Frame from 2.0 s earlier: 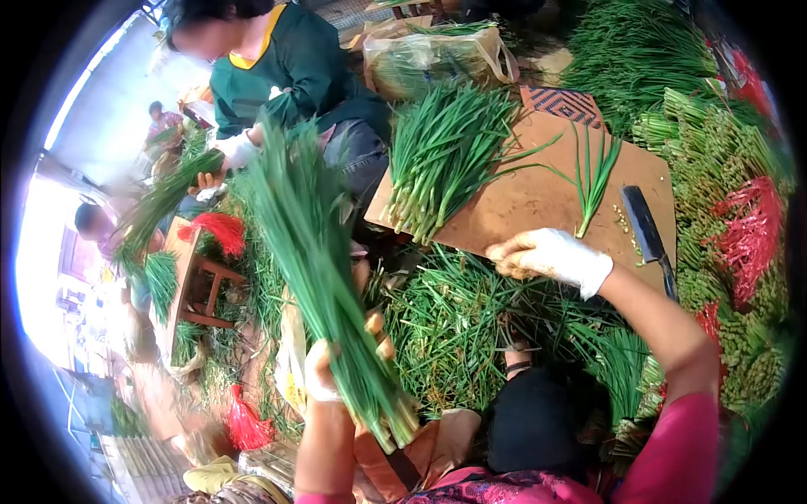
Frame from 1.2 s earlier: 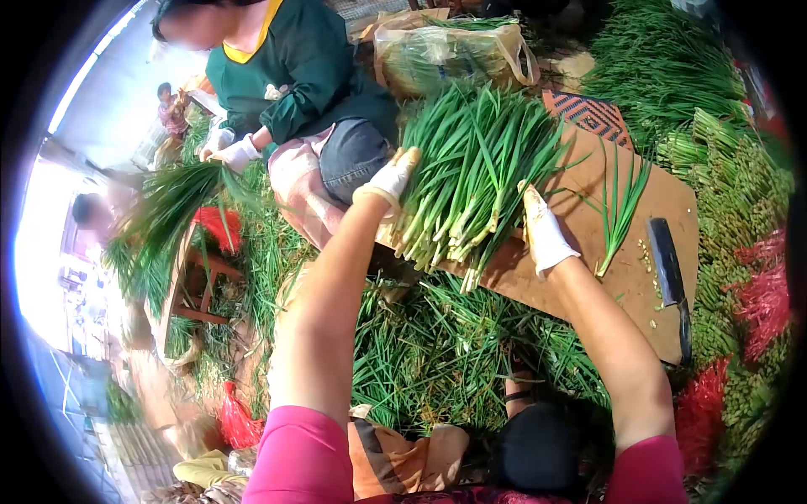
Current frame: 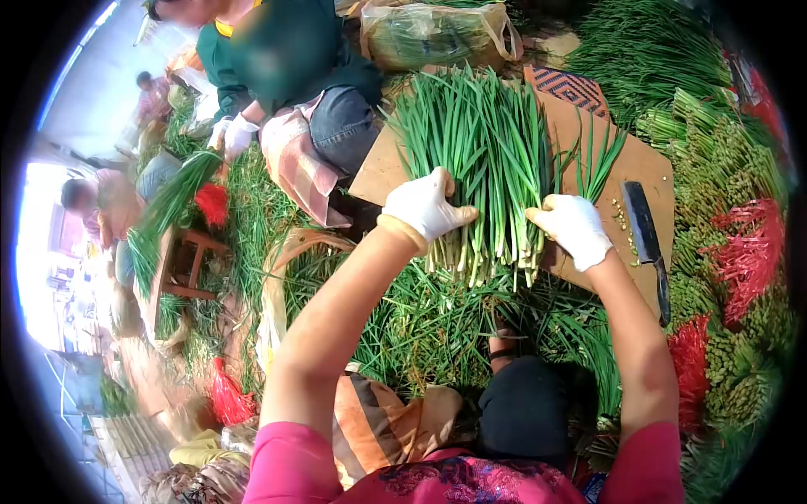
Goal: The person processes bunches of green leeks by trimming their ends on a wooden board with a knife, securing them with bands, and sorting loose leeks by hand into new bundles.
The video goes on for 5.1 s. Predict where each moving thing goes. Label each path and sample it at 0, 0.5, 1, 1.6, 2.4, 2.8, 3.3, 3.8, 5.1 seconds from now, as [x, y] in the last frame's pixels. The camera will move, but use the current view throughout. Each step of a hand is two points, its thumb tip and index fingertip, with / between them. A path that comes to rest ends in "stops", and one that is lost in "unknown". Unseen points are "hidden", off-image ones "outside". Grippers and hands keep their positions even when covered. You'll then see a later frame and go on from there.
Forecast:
cleaver knife: [644, 234] [644, 234] [644, 234] [644, 234] [644, 234] [644, 234] [644, 234] [644, 233] [640, 261]
single green leek: [593, 174] [593, 174] [593, 174] [593, 174] [583, 164] [497, 200] hidden hidden hidden
left hand: [472, 212]/[443, 191] [396, 167]/[384, 157] [454, 174]/[423, 142] [520, 207]/[530, 186] [554, 141]/[527, 124] [509, 159]/[501, 163] [532, 255]/[540, 238] [547, 248]/[539, 228] [542, 239]/[545, 230]
right hand: [533, 208]/[553, 217] [575, 192]/[586, 217] [550, 219]/[560, 230] [510, 306]/[499, 312] [571, 202]/[565, 206] [571, 255]/[566, 267] [562, 258]/[573, 255] [647, 266]/[663, 241] [662, 264]/[656, 249]

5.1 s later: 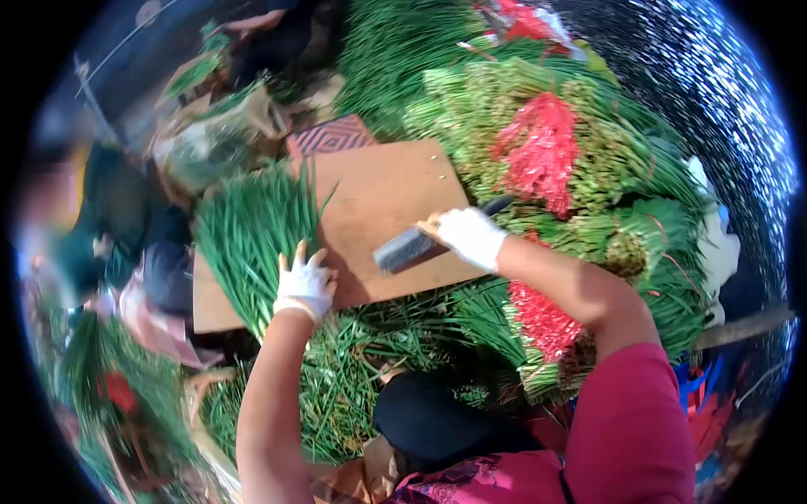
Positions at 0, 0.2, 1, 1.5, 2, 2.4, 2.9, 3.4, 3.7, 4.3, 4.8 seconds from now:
bunch of green leeks: [262, 239] [262, 239] [262, 239] [262, 239] [262, 239] [262, 239] [262, 239] [262, 239] [262, 239] [253, 261] [243, 266]
red tie band: hidden hidden hidden hidden [476, 312] [388, 364] [341, 282] [336, 270] [329, 259] [234, 276] [220, 305]
left hand: [332, 284]/[334, 275] [334, 285]/[336, 276] [496, 215]/[493, 203] [504, 190]/[496, 182] [458, 316]/[446, 294] [362, 383]/[359, 373] [268, 336]/[265, 337] [235, 313]/[232, 309] [236, 305]/[230, 301] [232, 277]/[225, 275] [226, 299]/[218, 297]
right hand: [441, 233]/[430, 225] [447, 264]/[445, 259] [660, 250]/[649, 226] [671, 284]/[662, 259] [550, 344]/[522, 291] [407, 354]/[416, 352] [342, 281]/[355, 283] [345, 267]/[356, 269] [340, 243]/[339, 248] [236, 279]/[232, 273] [221, 309]/[220, 309]

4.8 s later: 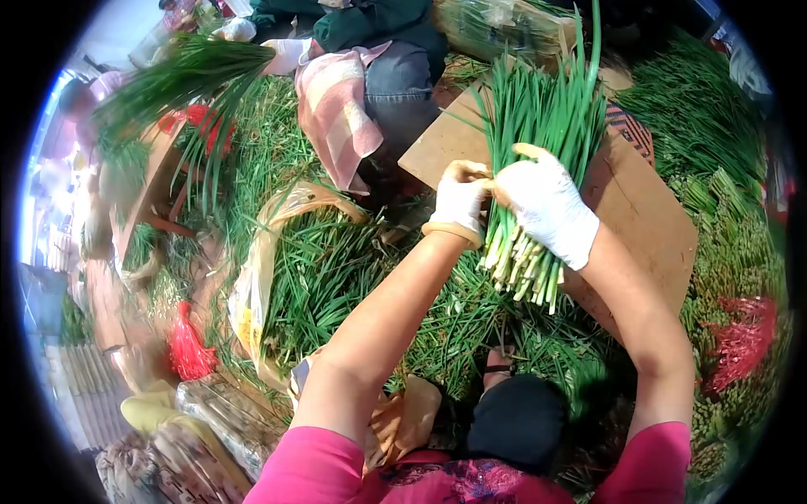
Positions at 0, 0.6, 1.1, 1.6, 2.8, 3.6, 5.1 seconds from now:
bunch of green leeks: [536, 170] [529, 173] [531, 177] [532, 176] [530, 178] [536, 176] [588, 185]
red tie band: [490, 184] [479, 182] [481, 185] [484, 185] [487, 189] [533, 195] [561, 215]
left hand: [492, 181]/[483, 169] [477, 181]/[467, 173] [476, 181]/[468, 176] [482, 191]/[477, 172] [481, 194]/[471, 177] [492, 186]/[490, 168] [562, 162]/[567, 154]
right hand: [506, 197]/[502, 195] [495, 187]/[495, 182] [497, 189]/[497, 182] [499, 183]/[499, 182] [495, 190]/[495, 188] [608, 171]/[608, 184] [584, 202]/[583, 173]

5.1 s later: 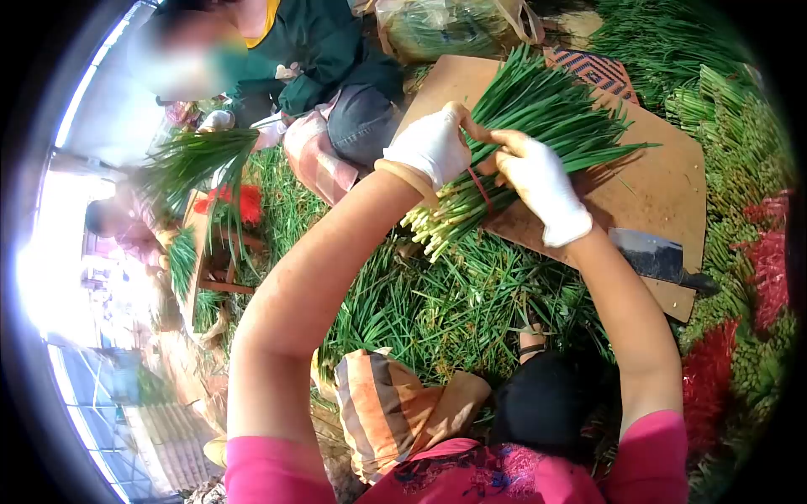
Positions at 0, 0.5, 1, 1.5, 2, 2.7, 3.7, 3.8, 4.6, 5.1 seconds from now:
bunch of green leeks: [517, 145] [526, 140] [559, 177] [582, 219] [572, 73] [557, 69] [543, 166] [545, 164] [491, 151] [460, 134]
red tie band: [479, 185] [474, 186] [535, 237] [518, 310] [547, 200] hidden [546, 186] [550, 187] [471, 173] [422, 155]
left hand: [462, 139]/[467, 129] [478, 222]/[444, 145] [538, 216]/[484, 148] [553, 282]/[533, 206] [555, 166]/[503, 33] [543, 122]/[486, 24] [513, 208]/[507, 211] [530, 209]/[519, 212] [439, 232]/[449, 214] [391, 229]/[387, 173]
right hand: [489, 165]/[484, 138] [481, 150]/[479, 154] [563, 265]/[560, 267] [559, 300]/[555, 286] [616, 126]/[605, 107] [603, 120]/[594, 94] [587, 204]/[592, 211] [586, 205]/[589, 212] [512, 177]/[511, 177] [440, 134]/[439, 140]

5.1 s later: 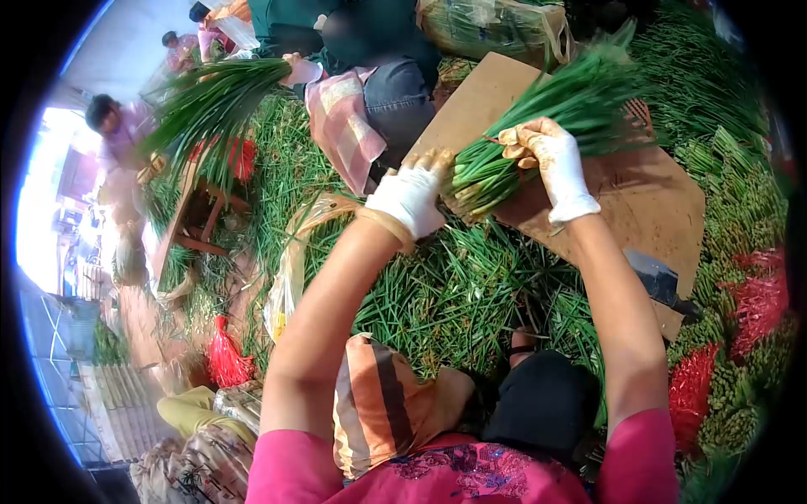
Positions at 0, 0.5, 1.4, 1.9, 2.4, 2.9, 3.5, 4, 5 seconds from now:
bunch of green leeks: [536, 132] [546, 140] [559, 149] [561, 134] [546, 135] [550, 144] [565, 141] [548, 149] [568, 161]
red tie band: [494, 141] [501, 155] [509, 176] [518, 189] [510, 101] [509, 163] [509, 156] [509, 161] [527, 179]
left hand: [439, 208]/[446, 150] [518, 216]/[496, 143] [496, 193]/[479, 126] [504, 191]/[487, 122] [485, 190]/[484, 132] [475, 190]/[464, 123] [506, 176]/[486, 163] [383, 153]/[389, 156] [498, 198]/[499, 158]
right hand: [518, 126]/[515, 132] [527, 131]/[520, 135] [552, 204]/[547, 210] [530, 188]/[518, 161] [509, 96]/[502, 109] [494, 105]/[486, 111] [496, 96]/[488, 102] [493, 99]/[487, 103] [528, 187]/[528, 199]

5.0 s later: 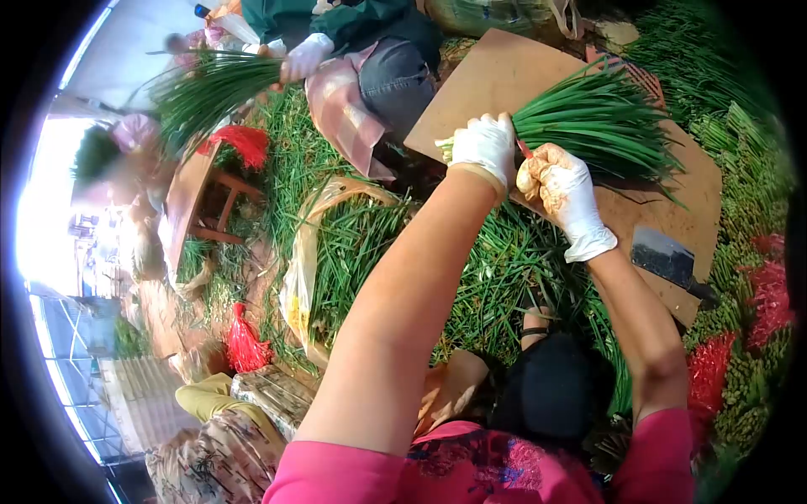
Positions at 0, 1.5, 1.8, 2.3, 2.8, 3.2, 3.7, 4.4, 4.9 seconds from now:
bunch of green leeks: [567, 129] [571, 125] [585, 128] [567, 127] [541, 117] [562, 100] [545, 121] [550, 173] [545, 170]
red tie band: [523, 147] [520, 167] [523, 170] [527, 176] [556, 241] [570, 259] [610, 255] [642, 189] hidden
left hand: [498, 170]/[497, 130] [521, 180]/[504, 108] [563, 154]/[534, 102] [564, 128]/[540, 112] [541, 174]/[544, 150] [538, 149]/[520, 123] [481, 148]/[481, 141] [327, 139]/[312, 120] [664, 216]/[676, 140]
right hand: [525, 156]/[525, 169] [602, 178]/[594, 193] [582, 217]/[583, 197] [529, 237]/[535, 248] [602, 184]/[595, 133] [612, 142]/[611, 130] [604, 125]/[600, 120] [685, 257]/[687, 233] [682, 313]/[698, 276]

